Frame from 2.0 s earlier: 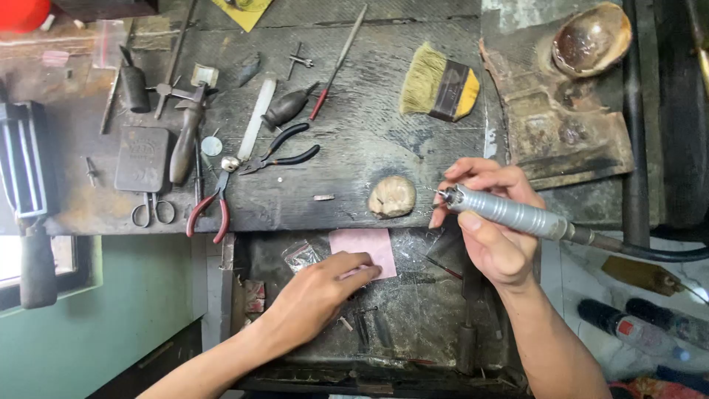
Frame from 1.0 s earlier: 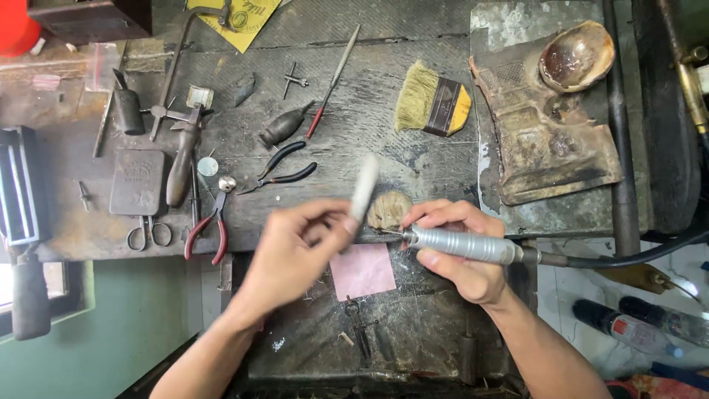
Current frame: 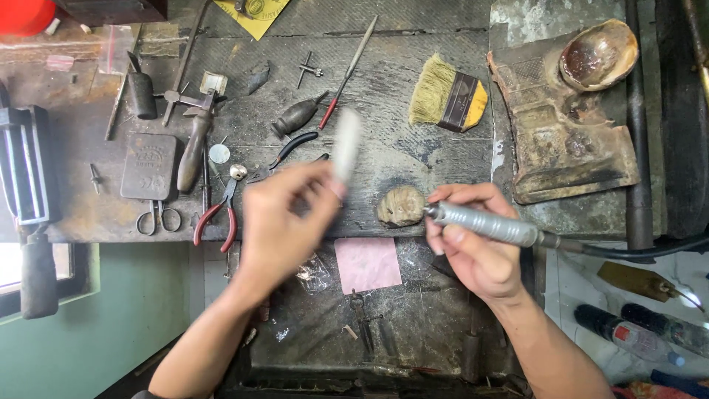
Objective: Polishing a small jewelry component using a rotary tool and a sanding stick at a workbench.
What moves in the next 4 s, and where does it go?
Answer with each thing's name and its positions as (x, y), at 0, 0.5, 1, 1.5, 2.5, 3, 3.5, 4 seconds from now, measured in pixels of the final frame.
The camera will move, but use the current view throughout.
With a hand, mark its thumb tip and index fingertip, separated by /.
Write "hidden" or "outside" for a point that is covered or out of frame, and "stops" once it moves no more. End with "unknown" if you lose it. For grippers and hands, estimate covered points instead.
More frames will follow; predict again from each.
silver rotary tool handpiece: (487, 224) (525, 220) (512, 205) (507, 211) (490, 214) (490, 211) stops
white sanding stick: (345, 153) (269, 118) stops
small curved metal jewelry piece: hidden (335, 206) (422, 205) stops
left hand: (338, 186)/(336, 174) (344, 215)/(344, 192) (420, 206)/(427, 202) (422, 206)/(425, 200) (416, 207)/(420, 205) stops
right hand: (450, 233)/(453, 203) (518, 227)/(528, 199) (481, 201)/(516, 185) (464, 207)/(503, 197) (437, 208)/(460, 197) (435, 207)/(451, 194) stops

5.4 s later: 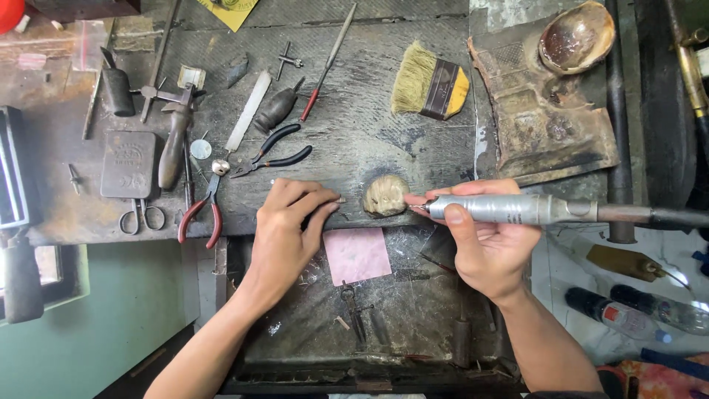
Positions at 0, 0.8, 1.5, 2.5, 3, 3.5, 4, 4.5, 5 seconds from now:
silver rotary tool handpiece: (492, 209) (497, 221) (537, 199) (515, 196) (477, 208) (452, 218) (466, 212) (485, 197) (494, 189)
white sanding stick: (248, 111) (248, 111) (248, 111) (248, 111) (260, 107) (375, 200) (264, 104) (252, 104) (252, 104)
small curved metal jewelry piece: (338, 201) (334, 208) (334, 208) (334, 208) (334, 208) (334, 208) (334, 208) (334, 208) (389, 194)
left hand: (333, 201)/(337, 199) (373, 238)/(368, 239) (406, 178)/(424, 156) (280, 201)/(274, 200) (247, 146)/(243, 136) (347, 231)/(363, 220) (256, 145)/(254, 134) (309, 200)/(325, 166) (384, 192)/(393, 188)
right hand: (442, 206)/(449, 192) (463, 222)/(459, 206) (515, 193)/(510, 180) (492, 191)/(491, 178) (448, 207)/(448, 187) (417, 221)/(424, 203) (426, 217)/(439, 194) (454, 203)/(492, 178) (468, 188)/(503, 176)

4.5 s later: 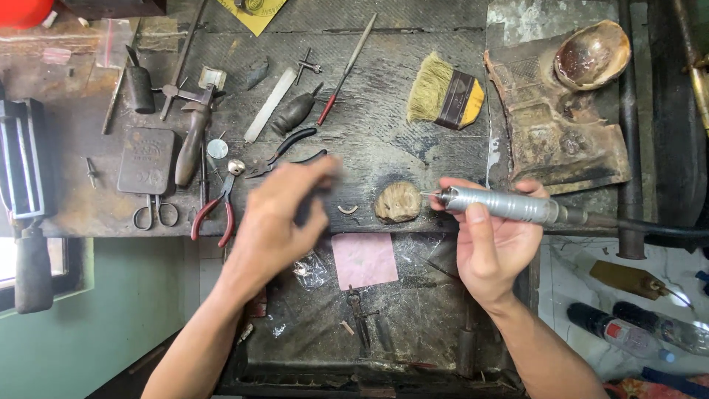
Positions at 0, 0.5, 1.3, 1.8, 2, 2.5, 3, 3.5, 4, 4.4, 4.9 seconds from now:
silver rotary tool handpiece: (501, 205) (509, 197) (503, 207) (499, 208) (498, 208) (496, 208) (490, 209) (489, 208) (490, 208) (487, 214) (490, 215)
small curved metal jewelry piece: (347, 209) (405, 198) (422, 201) stops
left hand: (324, 201)/(343, 168) (401, 196)/(410, 192) (416, 199)/(422, 198) (414, 197)/(418, 198) stops
right hand: (470, 210)/(508, 187) (483, 196)/(519, 185) (469, 200)/(509, 193) (463, 202)/(501, 196) (461, 202)/(501, 198) (459, 202)/(496, 193) (445, 206)/(475, 191) (437, 206)/(456, 191) stops

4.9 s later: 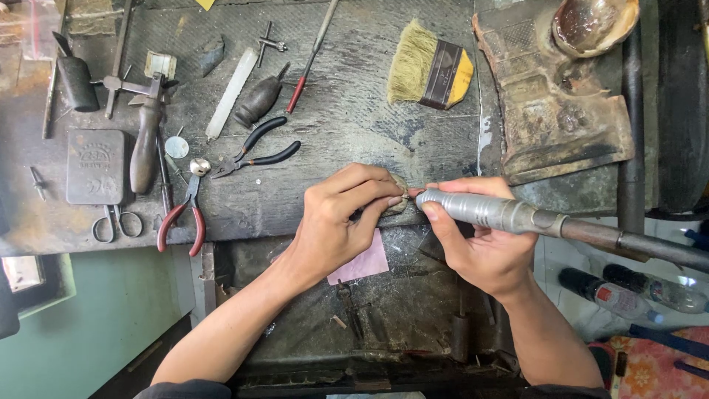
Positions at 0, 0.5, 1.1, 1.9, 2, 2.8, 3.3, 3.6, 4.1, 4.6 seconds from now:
right hand: (427, 202)/(443, 187) (422, 201)/(438, 186) (414, 202)/(425, 188) (413, 203)/(422, 189) (412, 205)/(420, 191) (414, 203)/(420, 190) (411, 201)/(418, 188) stops

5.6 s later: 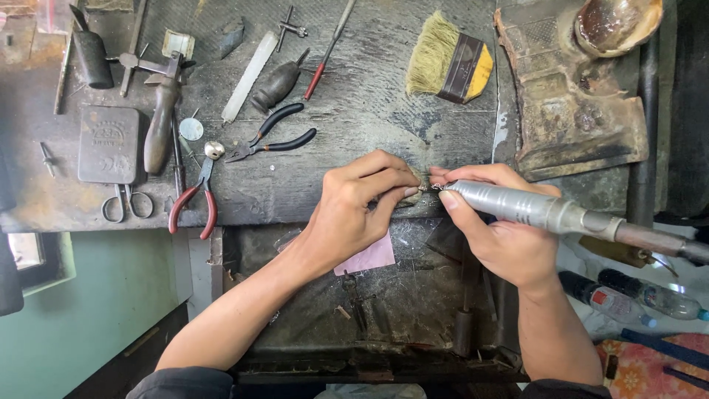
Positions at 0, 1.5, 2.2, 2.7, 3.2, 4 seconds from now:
silver rotary tool handpiece: (512, 206) (491, 236) (506, 239) (515, 215) (495, 223) (496, 208)
white sanding stick: (249, 76) (249, 76) (249, 76) (249, 76) (283, 110) (257, 87)
small curved metal jewelry piece: (421, 188) (339, 180) stops
left hand: (411, 183)/(419, 188) (424, 237)/(433, 207) (359, 273)/(379, 256) (234, 130)/(231, 112) (278, 155)/(274, 138) (259, 125)/(251, 112)
right hand: (442, 189)/(450, 177) (440, 246)/(435, 211) (455, 248)/(439, 215) (479, 215)/(475, 163) (450, 223)/(460, 193) (462, 208)/(481, 164)

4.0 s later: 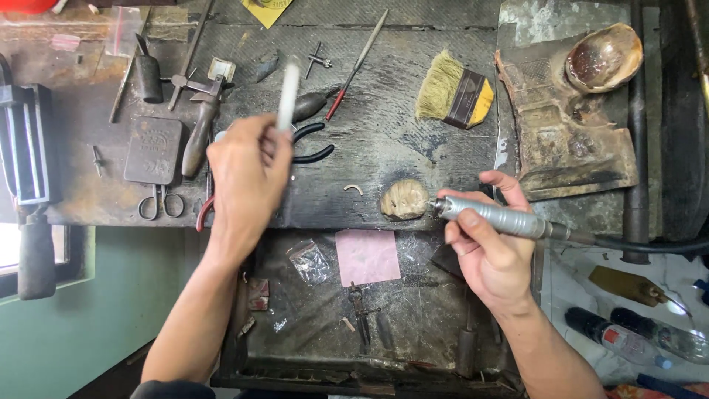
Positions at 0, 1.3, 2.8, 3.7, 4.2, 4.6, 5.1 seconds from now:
silver rotary tool handpiece: (494, 217) (509, 205) (495, 207) stops
small curved metal jewelry piece: (353, 187) (430, 198) stops
left hand: (286, 136)/(280, 124) (422, 200)/(426, 195) stops
right hand: (463, 215)/(481, 178) (479, 198)/(529, 193) (457, 203)/(500, 190) (451, 202)/(468, 194) (452, 203)/(470, 191) (460, 198)/(480, 193) (463, 200)/(486, 195)

